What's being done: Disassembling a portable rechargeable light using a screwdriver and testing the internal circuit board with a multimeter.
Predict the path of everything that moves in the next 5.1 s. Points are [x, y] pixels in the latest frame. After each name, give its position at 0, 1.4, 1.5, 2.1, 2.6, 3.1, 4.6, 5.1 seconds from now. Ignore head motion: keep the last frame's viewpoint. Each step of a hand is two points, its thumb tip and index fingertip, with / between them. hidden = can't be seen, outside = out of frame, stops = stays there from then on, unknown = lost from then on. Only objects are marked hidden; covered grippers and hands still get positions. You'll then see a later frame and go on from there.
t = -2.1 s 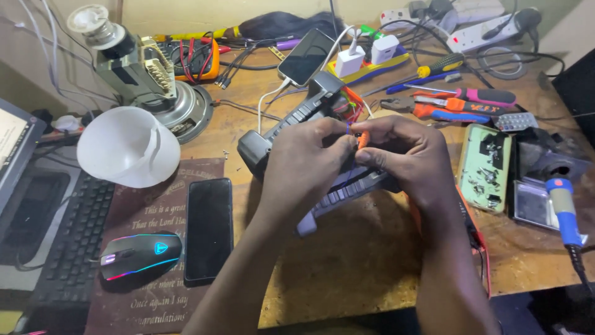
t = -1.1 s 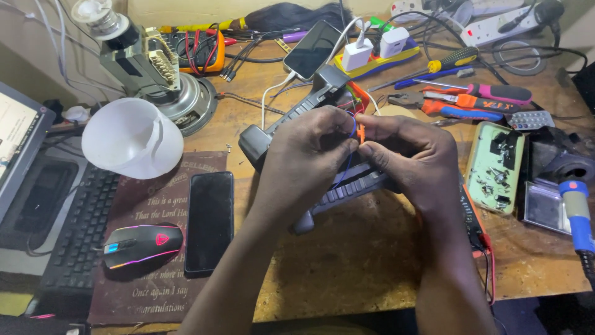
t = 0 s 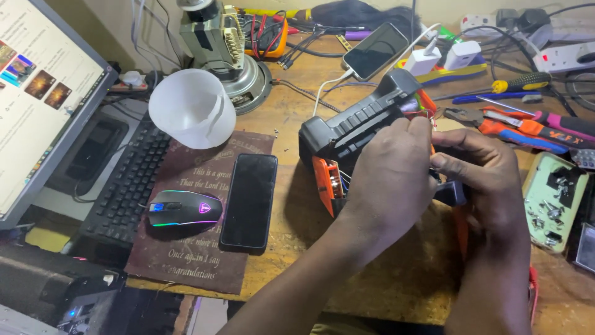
black rechargeable light body with battery: [363, 135] [363, 135] [363, 135] [369, 131] [354, 123] [342, 126] [336, 149] [335, 151]
black casing half with handle: [446, 194] [446, 194] [446, 194] [446, 194] [402, 196] [409, 196] [439, 151] [431, 131]
orange panel with green circuit board: [326, 185] [326, 185] [326, 185] [326, 185] [330, 188] [340, 200] [413, 210] [413, 211]
yellow-handled screwdriver: hidden hidden hidden hidden [422, 149] [416, 143] hidden [380, 117]
left hand: [416, 174]/[425, 146] [423, 154]/[423, 160] [423, 155]/[422, 160] [348, 140]/[345, 119] [333, 107]/[306, 87] [297, 104]/[290, 109] [323, 177]/[312, 184] [333, 181]/[312, 193]
right hand: [433, 159]/[431, 139] [432, 162]/[430, 141] [432, 161]/[429, 143] [446, 154]/[440, 128] [448, 143]/[430, 143] [468, 138]/[448, 151] [470, 252]/[447, 199] [479, 238]/[434, 205]

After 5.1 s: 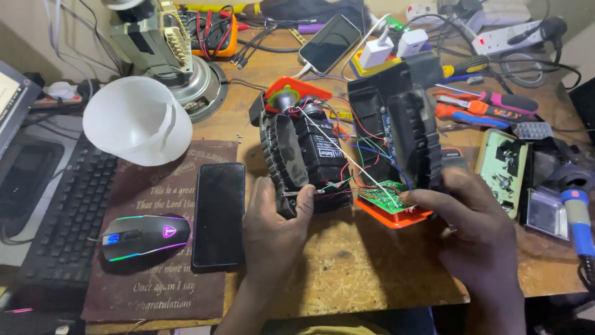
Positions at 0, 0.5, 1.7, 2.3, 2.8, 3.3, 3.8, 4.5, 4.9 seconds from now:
black rechargeable light body with battery: [305, 154] [300, 153] [310, 156] [305, 170] [305, 174] [302, 166] stops
black casing half with handle: [398, 126] [387, 130] [397, 117] [378, 107] [378, 107] [386, 113] [383, 118] [378, 121] [378, 121]
orange panel with green circuit board: [390, 207] [380, 203] [393, 186] [402, 163] [405, 165] [424, 170] [416, 183] [410, 184] [410, 184]
left hand: [308, 187]/[288, 202] [300, 205]/[293, 186] [313, 226]/[319, 199] [337, 243]/[325, 215] [316, 232]/[288, 261] [406, 195]/[401, 165] [401, 202]/[397, 176] [389, 198]/[396, 179] [389, 196]/[396, 180]
right hand: [453, 225]/[410, 199] [424, 218]/[399, 204] [426, 199]/[450, 163] [438, 137]/[434, 109] [436, 164]/[442, 109] [431, 184]/[444, 120] [429, 189]/[425, 192] [419, 195]/[421, 190] [424, 191]/[426, 189]

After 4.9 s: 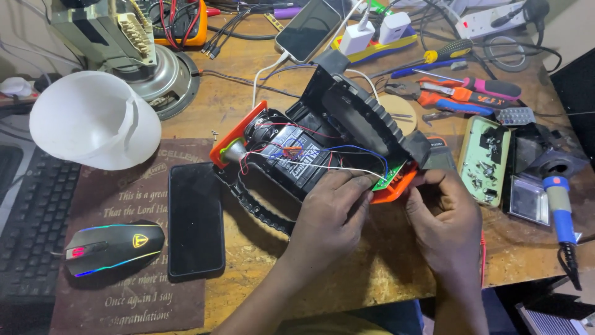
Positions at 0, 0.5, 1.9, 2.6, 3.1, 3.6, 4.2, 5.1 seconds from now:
black casing half with handle: [358, 114] [358, 111] [324, 111] [326, 116] [336, 127] [311, 190] [302, 186] [350, 151]
orange panel with green circuit board: [393, 182] [391, 178] [338, 175] [327, 178] [304, 216] hidden hidden hidden
left hand: [372, 196]/[378, 177] [369, 190]/[373, 177] [313, 201]/[323, 172] [310, 200]/[306, 166] [306, 224]/[321, 194] [321, 248]/[335, 232] [299, 245]/[301, 249] [369, 203]/[339, 230]
right hand: [408, 187]/[410, 185] [412, 177]/[401, 191] [405, 185]/[386, 140] [406, 156]/[385, 139] [416, 147]/[383, 111] [368, 170]/[368, 118] [346, 187]/[341, 150] [388, 148]/[365, 121]

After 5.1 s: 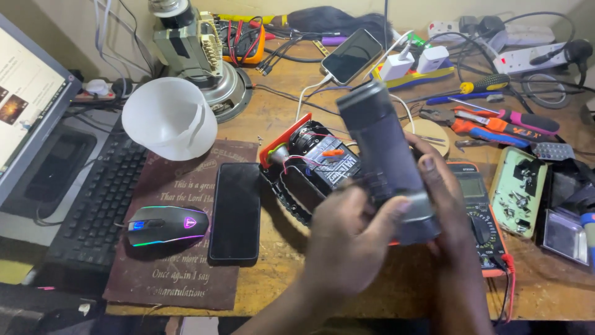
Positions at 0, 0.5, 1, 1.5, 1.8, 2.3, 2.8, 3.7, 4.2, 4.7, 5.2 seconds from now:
black rechargeable light body with battery: [311, 169] [311, 169] [311, 169] [335, 176] [366, 200] [381, 203] [402, 215] stops
black casing half with handle: [389, 158] [403, 118] [392, 123] [390, 121] [375, 132] [358, 130] [322, 155] [309, 158] [315, 164] [314, 161] [321, 153]
orange panel with green circuit board: hidden [431, 194] [421, 178] [435, 161] [447, 137] [426, 117] [385, 116] [388, 135] [439, 151] [432, 160] [441, 162]
left hand: [404, 201]/[374, 225] [420, 177]/[422, 153] [387, 191]/[388, 147] [293, 161]/[291, 131] [320, 218]/[317, 193] [342, 169]/[313, 114] [302, 164]/[301, 168] [274, 174]/[271, 155] [289, 178]/[273, 148] [273, 166]/[264, 139] [349, 196]/[350, 168]
right hand: [424, 158]/[403, 136] [440, 215]/[424, 160] [392, 201]/[427, 146] [410, 181]/[425, 174] [436, 167]/[438, 129] [412, 133]/[411, 109] [411, 146]/[413, 121] [401, 136]/[406, 112] [439, 164]/[455, 148] [463, 148]/[460, 141] [453, 174]/[463, 142]

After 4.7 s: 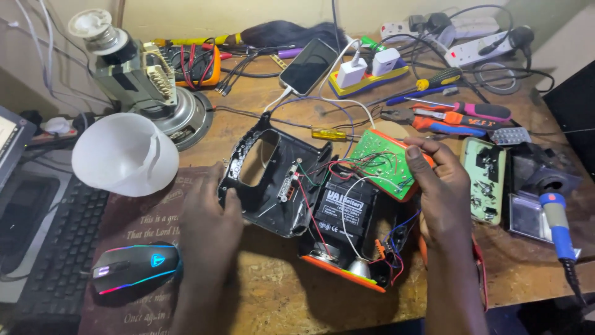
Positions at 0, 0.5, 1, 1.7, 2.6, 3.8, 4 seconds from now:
orange panel with green circuit board: [386, 164] [391, 167] [367, 165] [356, 172] [368, 191] [356, 196] [356, 192]
left hand: [230, 190]/[219, 163] [301, 215]/[299, 187] [356, 179]/[365, 145] [360, 195]/[333, 136] [340, 212]/[336, 190] [322, 207]/[327, 191] [324, 207]/[329, 193]
right hand: [411, 149]/[409, 142] [401, 179]/[410, 144] [367, 177]/[361, 158] [356, 186]/[349, 147] [394, 215]/[378, 192] [378, 231]/[379, 211] [380, 225]/[381, 205]

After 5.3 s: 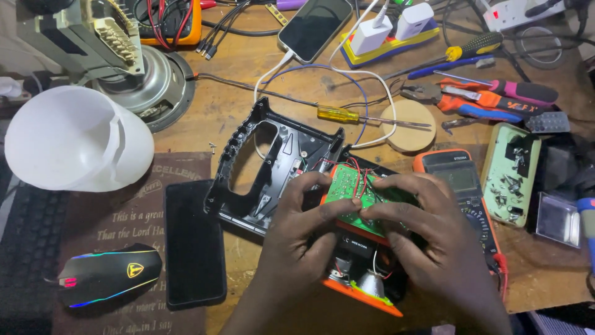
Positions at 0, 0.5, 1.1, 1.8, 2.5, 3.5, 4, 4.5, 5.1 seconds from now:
orange panel with green circuit board: [358, 203] [364, 206] [373, 208] [389, 197] [384, 181] stops
left hand: [325, 231]/[357, 210] [325, 232]/[354, 214] [324, 231]/[355, 210] [331, 229]/[337, 186] [360, 190]/[354, 140] [358, 185]/[349, 139] [357, 188]/[350, 141] [351, 181]/[347, 145] [353, 185]/[348, 145]
right hand: [392, 226]/[367, 214] [392, 227]/[368, 226] [403, 212]/[396, 205] [428, 214]/[407, 192] [436, 150]/[392, 145] [432, 151]/[397, 150] [432, 158]/[398, 153] [404, 197]/[413, 188] [403, 192]/[411, 184]

